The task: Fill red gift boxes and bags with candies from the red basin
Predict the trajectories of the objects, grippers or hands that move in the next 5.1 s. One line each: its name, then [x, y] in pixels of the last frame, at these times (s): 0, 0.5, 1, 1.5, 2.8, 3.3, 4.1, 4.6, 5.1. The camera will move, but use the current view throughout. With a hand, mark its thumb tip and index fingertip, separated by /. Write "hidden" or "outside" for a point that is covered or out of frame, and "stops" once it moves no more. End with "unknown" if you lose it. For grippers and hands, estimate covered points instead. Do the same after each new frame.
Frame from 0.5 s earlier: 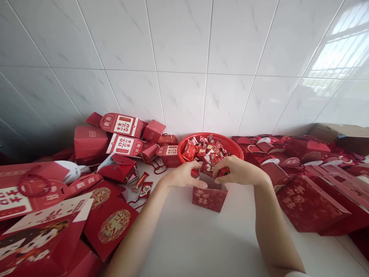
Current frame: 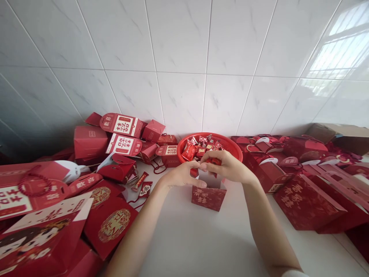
red floral gift bag: [209, 195] [209, 194] [213, 188] [214, 191] hidden hidden hidden hidden hidden
red gift box with white double-happiness panel: [170, 155] [170, 155] [170, 155] [170, 155] [170, 155] [170, 155] [168, 154] [197, 176] [218, 192]
left hand: [207, 187]/[206, 175] [208, 186]/[207, 173] [207, 178]/[215, 166] [209, 179]/[210, 181] [208, 167]/[208, 166] [205, 170]/[208, 168] [159, 148]/[157, 148] [186, 153]/[184, 160] [219, 203]/[211, 209]
right hand: [201, 165]/[202, 168] [205, 165]/[203, 162] [221, 175]/[218, 168] [220, 176]/[217, 179] unknown

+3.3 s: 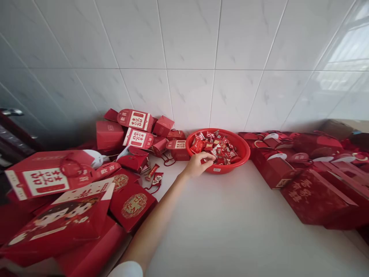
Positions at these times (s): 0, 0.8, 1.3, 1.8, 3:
red gift box with white double-happiness panel: [179, 148] [177, 148] [206, 166] [225, 183] [220, 194]
left hand: [212, 162]/[215, 161] [169, 142]/[167, 142] [196, 144]/[195, 151] [227, 192]/[218, 196] [219, 209]/[213, 170]

